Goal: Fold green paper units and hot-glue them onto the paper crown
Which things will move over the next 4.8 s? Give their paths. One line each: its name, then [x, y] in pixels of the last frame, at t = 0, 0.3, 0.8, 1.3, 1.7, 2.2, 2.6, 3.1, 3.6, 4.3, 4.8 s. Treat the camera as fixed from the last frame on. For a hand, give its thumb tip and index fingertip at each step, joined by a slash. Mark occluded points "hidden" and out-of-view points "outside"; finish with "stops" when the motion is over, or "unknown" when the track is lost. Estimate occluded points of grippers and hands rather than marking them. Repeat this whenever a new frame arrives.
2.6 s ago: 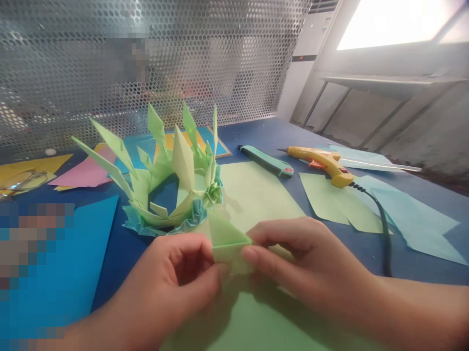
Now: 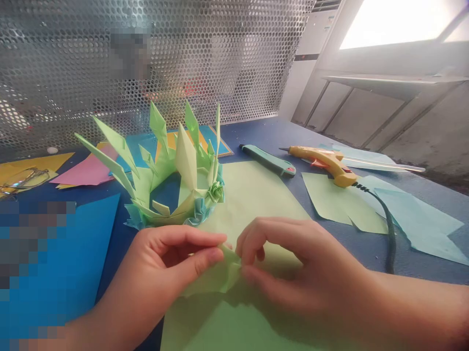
small folded green paper unit: [228, 267] [231, 272] [233, 285] [235, 286] [234, 281] [241, 272] [242, 271] [245, 288] [244, 279] [242, 258] [235, 262]
left hand: [228, 250]/[228, 241] [231, 258]/[226, 252] [244, 278]/[226, 258] [237, 276]/[228, 268] [230, 265]/[226, 261] [231, 263]/[223, 267] [241, 275]/[233, 253] [245, 280]/[243, 260] [245, 273]/[239, 260] [246, 271]/[239, 259] [243, 243]/[234, 246]
right hand: [244, 267]/[255, 278] [245, 264]/[254, 283] [240, 267]/[261, 287] [237, 267]/[255, 287] [226, 298]/[247, 289] [240, 255]/[259, 282] [251, 252]/[259, 282] [245, 255]/[254, 284] [238, 276]/[233, 260] [242, 253]/[241, 244] [261, 249]/[239, 268]

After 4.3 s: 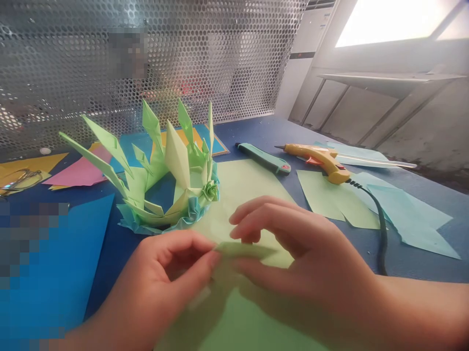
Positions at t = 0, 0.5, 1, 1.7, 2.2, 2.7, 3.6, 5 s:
small folded green paper unit: [234, 255] [226, 260] [222, 264] [218, 278] [223, 278] [228, 280] [230, 277] [224, 271]
left hand: [238, 268]/[232, 257] [233, 241]/[226, 244] [224, 240]/[221, 259] [231, 267]/[219, 268] [235, 277]/[227, 276] [234, 275]/[223, 288] [248, 290]/[228, 267] [235, 278]/[217, 272]
right hand: [235, 251]/[233, 242] [253, 246]/[230, 266] [244, 269]/[229, 281] [230, 303]/[225, 304] [227, 270]/[214, 249] [234, 278]/[215, 262] [227, 265]/[250, 282] [224, 281]/[231, 276]

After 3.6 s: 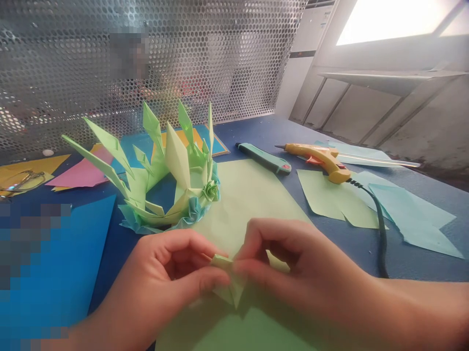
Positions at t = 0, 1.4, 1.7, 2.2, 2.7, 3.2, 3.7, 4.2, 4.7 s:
small folded green paper unit: [230, 276] [224, 270] [223, 274] [227, 266] [228, 271] [222, 259] [222, 254] [224, 257] [225, 261]
left hand: [247, 289]/[228, 266] [235, 277]/[217, 271] [237, 268]/[212, 279] [243, 286]/[223, 283] [241, 295]/[223, 294] [234, 273]/[216, 271] [232, 268]/[212, 271] [239, 275]/[225, 271] [239, 275]/[229, 265]
right hand: [227, 264]/[250, 281] [224, 280]/[230, 275] [227, 287]/[232, 281] [223, 269]/[247, 282] [224, 263]/[260, 286] [220, 257]/[234, 271] [219, 261]/[237, 264] [231, 259]/[242, 269] [231, 253]/[240, 268]

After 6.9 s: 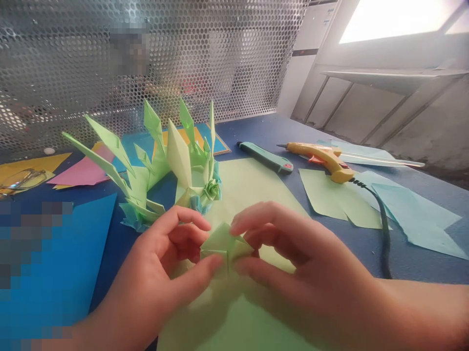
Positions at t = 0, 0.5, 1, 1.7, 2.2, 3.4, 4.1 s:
small folded green paper unit: [226, 249] [224, 250] [224, 254] [224, 256] [224, 259] [219, 274] [222, 264]
left hand: [230, 252]/[209, 237] [236, 267]/[215, 237] [240, 270]/[217, 237] [239, 280]/[218, 238] [234, 271]/[220, 242] [239, 288]/[229, 234] [236, 287]/[221, 231]
right hand: [237, 258]/[232, 244] [235, 259]/[231, 243] [233, 269]/[231, 243] [236, 269]/[228, 242] [233, 279]/[228, 250] [235, 282]/[222, 286] [224, 303]/[246, 257]

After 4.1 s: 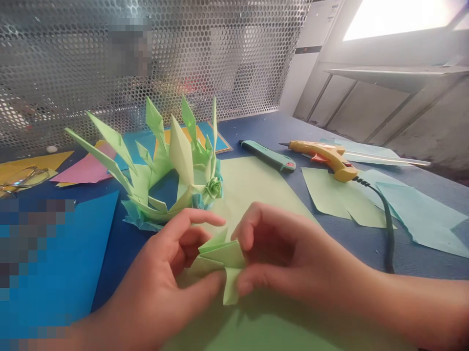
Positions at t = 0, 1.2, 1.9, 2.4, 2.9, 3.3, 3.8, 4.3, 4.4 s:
small folded green paper unit: [224, 261] [217, 246] [224, 265] [225, 238] [226, 276] [225, 299] [226, 301] [227, 312] [230, 309]
left hand: [239, 285]/[223, 229] [233, 258]/[218, 220] [239, 276]/[219, 230] [224, 242]/[222, 219] [216, 254]/[231, 249] [231, 273]/[227, 289] [217, 281]/[236, 280] [229, 287]/[246, 303] [226, 290]/[236, 290]
right hand: [227, 300]/[249, 255] [226, 268]/[268, 298] [228, 279]/[287, 309] [228, 251]/[251, 288] [235, 271]/[257, 300] [241, 286]/[276, 322] [245, 292]/[280, 331] [233, 298]/[291, 314] [233, 298]/[291, 320]

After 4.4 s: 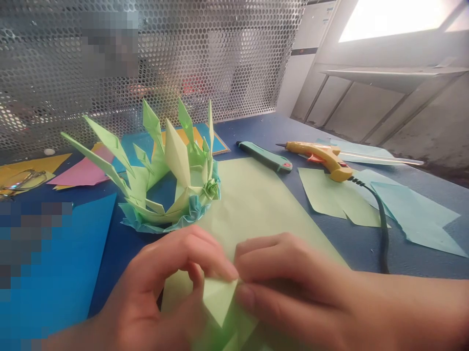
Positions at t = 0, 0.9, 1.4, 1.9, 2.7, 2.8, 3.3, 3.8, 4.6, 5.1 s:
small folded green paper unit: [224, 309] [221, 301] [222, 299] [224, 304] [232, 306] [232, 306] [236, 291] [230, 272] [230, 263] [220, 253]
left hand: [222, 290]/[231, 291] [226, 282]/[227, 280] [228, 281]/[229, 275] [225, 274]/[227, 255] [227, 274]/[239, 266] [227, 273]/[238, 265] [238, 295]/[238, 254] [258, 338]/[228, 233] [230, 261]/[224, 240] [237, 264]/[215, 222]
right hand: [228, 298]/[284, 319] [231, 284]/[256, 325] [233, 290]/[259, 338] [231, 293]/[262, 333] [250, 285]/[276, 328] [247, 283]/[272, 326] [249, 277]/[275, 320] [235, 260]/[247, 282] [258, 244]/[238, 282] [231, 260]/[233, 250]

